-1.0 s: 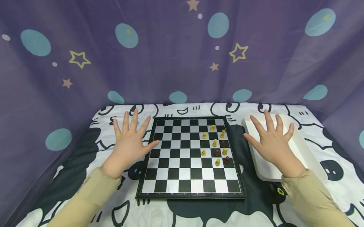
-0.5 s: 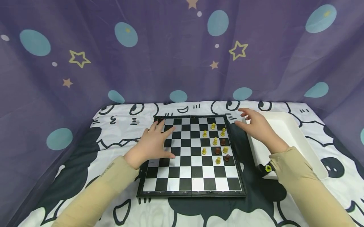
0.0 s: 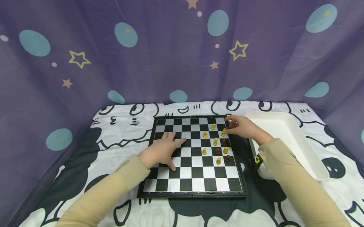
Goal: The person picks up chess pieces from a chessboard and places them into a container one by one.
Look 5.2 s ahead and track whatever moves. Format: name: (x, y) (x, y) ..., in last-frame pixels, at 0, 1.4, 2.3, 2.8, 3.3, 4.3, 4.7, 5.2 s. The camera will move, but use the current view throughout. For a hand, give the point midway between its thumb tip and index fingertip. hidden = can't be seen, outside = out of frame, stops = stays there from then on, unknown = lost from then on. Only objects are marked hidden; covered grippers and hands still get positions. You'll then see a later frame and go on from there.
tall yellow chess piece: (224, 132) (224, 133) (223, 126) (236, 121) (253, 114) (257, 125) (255, 126) (255, 127)
right hand: (221, 126) (219, 133) (219, 126) (231, 121) (248, 113) (253, 123) (251, 126) (250, 127)

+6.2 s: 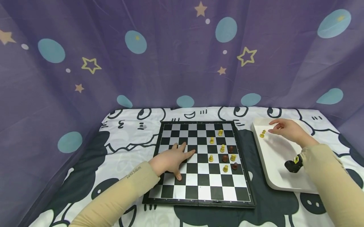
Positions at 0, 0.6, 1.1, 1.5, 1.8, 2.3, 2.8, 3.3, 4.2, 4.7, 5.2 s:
dark brown chess pawn: (231, 149) (231, 149) (231, 149) (231, 149) (231, 149) (231, 149) (231, 149) (231, 149) (230, 150) (229, 149) (229, 141)
right hand: (264, 128) (257, 123) (239, 128) (228, 133) (225, 139) (226, 144) (226, 147) (227, 149) (226, 149) (225, 147) (225, 141)

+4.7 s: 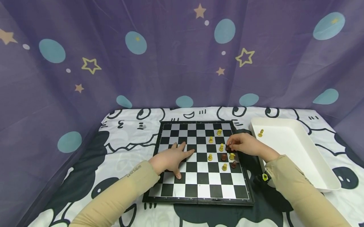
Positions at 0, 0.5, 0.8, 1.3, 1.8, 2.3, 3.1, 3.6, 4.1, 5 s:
dark brown chess pawn: (228, 148) (227, 140) (228, 139) (229, 139) (232, 138) (247, 127) (269, 127) (269, 133) stops
right hand: (224, 146) (224, 141) (225, 139) (226, 138) (229, 137) (244, 126) (265, 125) (266, 131) stops

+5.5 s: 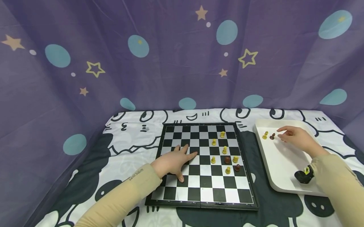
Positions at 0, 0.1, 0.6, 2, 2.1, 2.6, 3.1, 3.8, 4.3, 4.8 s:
right hand: (273, 134) (271, 134) (262, 136) (233, 145) (231, 145) (228, 152) (228, 156) (230, 160) (229, 159) (229, 156)

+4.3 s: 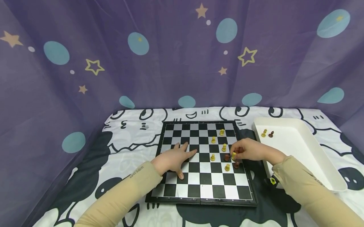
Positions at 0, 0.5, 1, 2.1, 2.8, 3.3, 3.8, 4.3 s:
short yellow chess piece: (234, 156) (233, 153) (234, 149) (245, 145) (262, 134) (275, 129) (281, 130) (279, 133)
right hand: (229, 157) (228, 154) (228, 150) (241, 146) (256, 135) (270, 129) (274, 129) (273, 132)

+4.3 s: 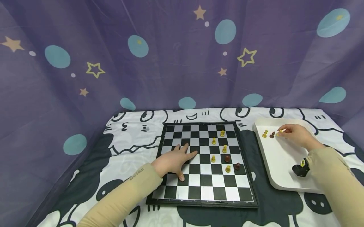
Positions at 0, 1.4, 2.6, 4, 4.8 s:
right hand: (274, 133) (277, 132) (259, 128) (231, 158) (230, 167)

